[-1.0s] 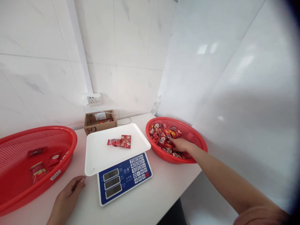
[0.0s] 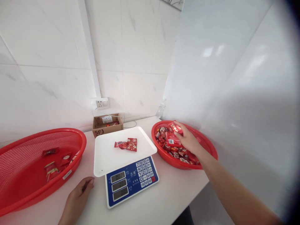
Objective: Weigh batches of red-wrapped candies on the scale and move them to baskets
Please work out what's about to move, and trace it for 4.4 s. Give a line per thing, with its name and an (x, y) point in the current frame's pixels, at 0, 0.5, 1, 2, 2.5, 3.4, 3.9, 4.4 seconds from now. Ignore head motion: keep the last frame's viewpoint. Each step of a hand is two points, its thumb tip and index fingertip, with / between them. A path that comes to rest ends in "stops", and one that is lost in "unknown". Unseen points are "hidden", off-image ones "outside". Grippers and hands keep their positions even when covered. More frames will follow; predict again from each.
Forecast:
large red packet with yellow characters: (172, 140) (113, 155) (118, 155) stops
narrow red packet with gold label: (177, 128) (155, 137) (132, 148) (133, 154) stops
right hand: (175, 131)/(173, 121) (118, 161)/(108, 153) (138, 151)/(130, 143) (164, 169)/(162, 168) (164, 170)/(163, 163) (160, 177)/(158, 178) (162, 167)/(165, 153) (148, 194)/(144, 190)

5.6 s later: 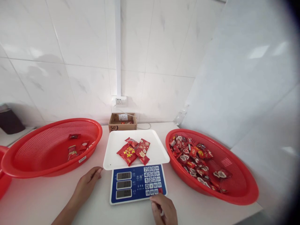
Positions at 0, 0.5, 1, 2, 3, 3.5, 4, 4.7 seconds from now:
red packet with white circle pattern: (143, 146) (143, 146) (143, 146) (146, 140) (145, 148) stops

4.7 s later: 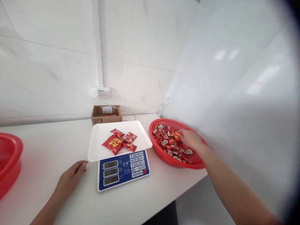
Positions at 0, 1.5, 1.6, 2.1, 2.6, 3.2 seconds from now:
small red and yellow candy: (177, 134) (124, 138) (124, 138) (124, 138) (126, 138) hidden
left hand: (86, 163)/(86, 164) (85, 164)/(87, 165) (86, 163)/(88, 165) (115, 143)/(117, 138) (128, 138)/(125, 138) (123, 138)/(124, 140)
right hand: (179, 135)/(177, 135) (128, 198)/(127, 203) (128, 198)/(127, 203) (128, 199)/(126, 203) (130, 202)/(126, 204) (129, 202)/(125, 203)

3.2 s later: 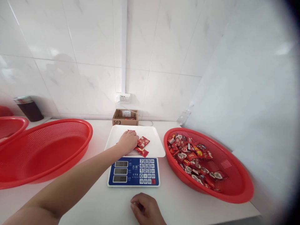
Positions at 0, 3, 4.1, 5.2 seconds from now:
narrow red packet with gold label: (142, 151) (142, 151) (142, 151) (141, 140)
right hand: (133, 205)/(130, 204) (191, 166)/(194, 159) (161, 185)/(156, 182) (160, 186)/(155, 184)

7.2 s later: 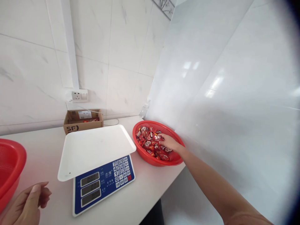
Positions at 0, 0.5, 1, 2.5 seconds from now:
dark red candy with cream picture: hidden hidden (146, 128) (97, 149)
right hand: (161, 142)/(156, 136) (155, 134)/(155, 133) (142, 130)/(141, 130) (109, 135)/(109, 134)

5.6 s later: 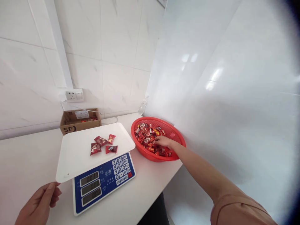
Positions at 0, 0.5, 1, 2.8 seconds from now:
red candy with white picture: hidden (156, 131) (151, 128) (107, 147)
right hand: (152, 144)/(154, 144) (155, 133)/(157, 133) (149, 130)/(150, 129) (155, 140)/(157, 131)

